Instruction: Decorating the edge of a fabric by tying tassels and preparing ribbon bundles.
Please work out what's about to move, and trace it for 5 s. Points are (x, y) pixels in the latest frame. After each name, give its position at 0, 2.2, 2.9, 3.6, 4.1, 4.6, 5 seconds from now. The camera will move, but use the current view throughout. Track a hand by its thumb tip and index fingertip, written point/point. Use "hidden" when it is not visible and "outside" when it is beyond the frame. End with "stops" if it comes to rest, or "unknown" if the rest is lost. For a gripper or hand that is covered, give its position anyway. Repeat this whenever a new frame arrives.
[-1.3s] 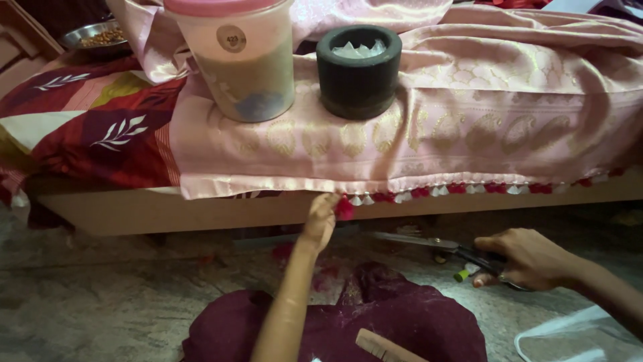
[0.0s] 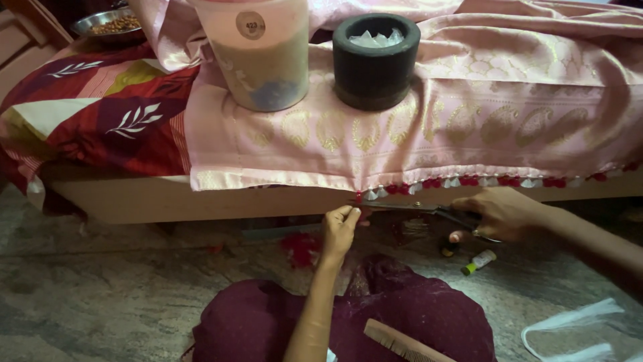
pink satin fabric with tassels: (422, 121) (413, 118) (402, 113) (413, 116) (414, 126) (403, 122) (408, 122)
left hand: (359, 209)/(367, 210) (330, 202)/(318, 199) (341, 190)/(343, 190) (348, 185)/(352, 184) (354, 197)/(347, 199) (337, 181)/(348, 179) (378, 193)/(374, 189)
right hand: (453, 240)/(450, 213) outside (361, 189)/(351, 189) (388, 211)/(384, 214) (508, 183)/(499, 189) (546, 184)/(540, 183) (569, 187)/(556, 177)

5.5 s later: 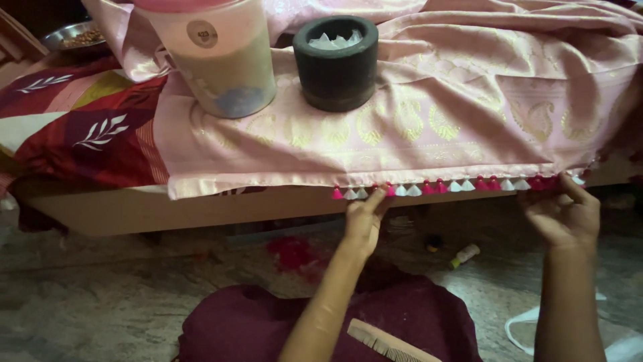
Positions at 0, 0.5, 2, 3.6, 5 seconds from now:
pink satin fabric with tassels: (397, 117) (395, 116) (388, 116) (382, 118) (385, 105)
left hand: (381, 191)/(383, 190) (376, 202)/(376, 195) (388, 187)/(390, 186) (421, 191)/(425, 192) (297, 262)/(305, 261)
right hand: (566, 175)/(552, 164) (560, 177)/(546, 166) (549, 179)/(538, 166) (542, 176)/(532, 165) unknown

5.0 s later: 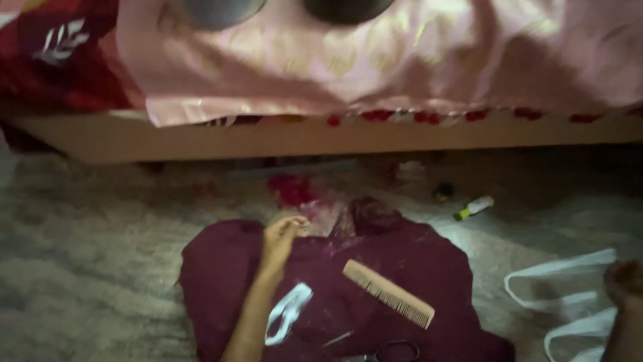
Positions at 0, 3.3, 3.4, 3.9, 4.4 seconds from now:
thick magenta thread bundle: hidden outside outside (231, 296) (338, 270)
left hand: (296, 223)/(304, 222) outside outside (223, 309)/(217, 295) (358, 300)/(356, 275)

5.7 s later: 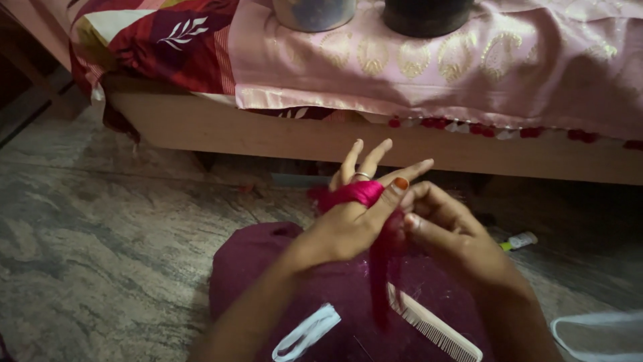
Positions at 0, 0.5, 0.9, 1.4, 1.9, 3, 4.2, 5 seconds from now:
thick magenta thread bundle: (367, 196) (366, 190) (364, 185) (362, 176) (367, 174) (368, 181) (379, 213) (313, 170)
left hand: (400, 188)/(425, 168) (391, 174)/(419, 171) (386, 166)/(411, 167) (378, 157)/(402, 164) (382, 156)/(405, 164) (382, 160)/(404, 170) (421, 207)/(428, 196) (327, 136)/(346, 147)
right hand: (407, 222)/(401, 210) (392, 229)/(393, 225) (391, 220)/(383, 207) (396, 206)/(387, 203) (396, 201)/(392, 198) (396, 214)/(387, 205) (401, 240)/(387, 226) (432, 265)/(420, 267)

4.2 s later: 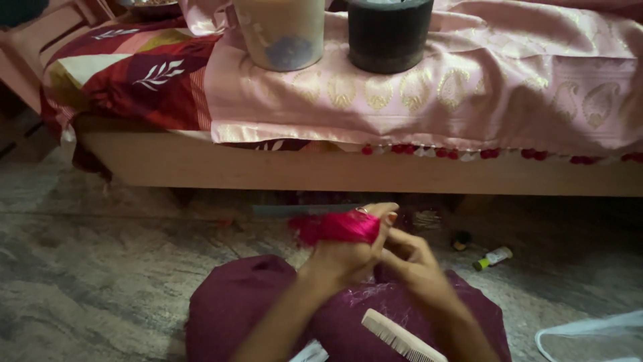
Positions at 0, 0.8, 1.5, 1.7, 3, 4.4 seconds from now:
thick magenta thread bundle: (352, 226) (289, 192) (353, 220) (344, 206) (345, 189) (333, 202)
left hand: (386, 217)/(392, 207) (298, 159)/(317, 168) (385, 187)/(384, 195) (373, 175)/(376, 184) (363, 164)/(388, 186) (372, 181)/(384, 190)
right hand: (375, 251)/(361, 239) (408, 274)/(398, 276) (385, 244)/(376, 230) (376, 241)/(371, 231) (387, 232)/(383, 226) (385, 285)/(380, 271)

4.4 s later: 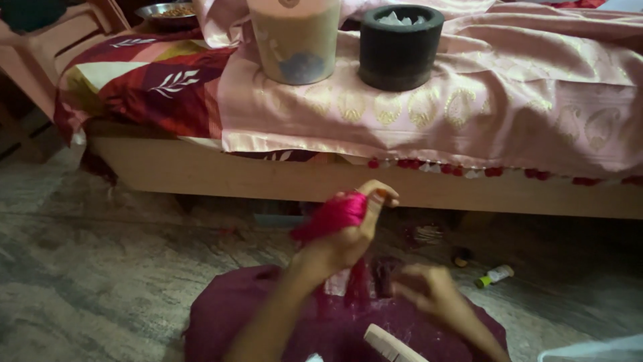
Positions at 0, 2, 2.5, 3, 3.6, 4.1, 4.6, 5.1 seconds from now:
thick magenta thread bundle: (345, 212) (343, 332) (321, 311) (292, 284) (346, 246) (342, 233) (341, 228) (337, 223)
thin magenta thread strand: hidden (520, 275) outside (587, 319) (582, 306) stops
left hand: (383, 192)/(393, 202) (301, 310)/(333, 330) unknown
right hand: (392, 297)/(387, 283) (622, 233)/(639, 235) (595, 265)/(599, 263) (513, 327)/(510, 326) (382, 269)/(376, 252) (381, 261)/(380, 262) (370, 254)/(369, 252) (371, 249)/(360, 239)

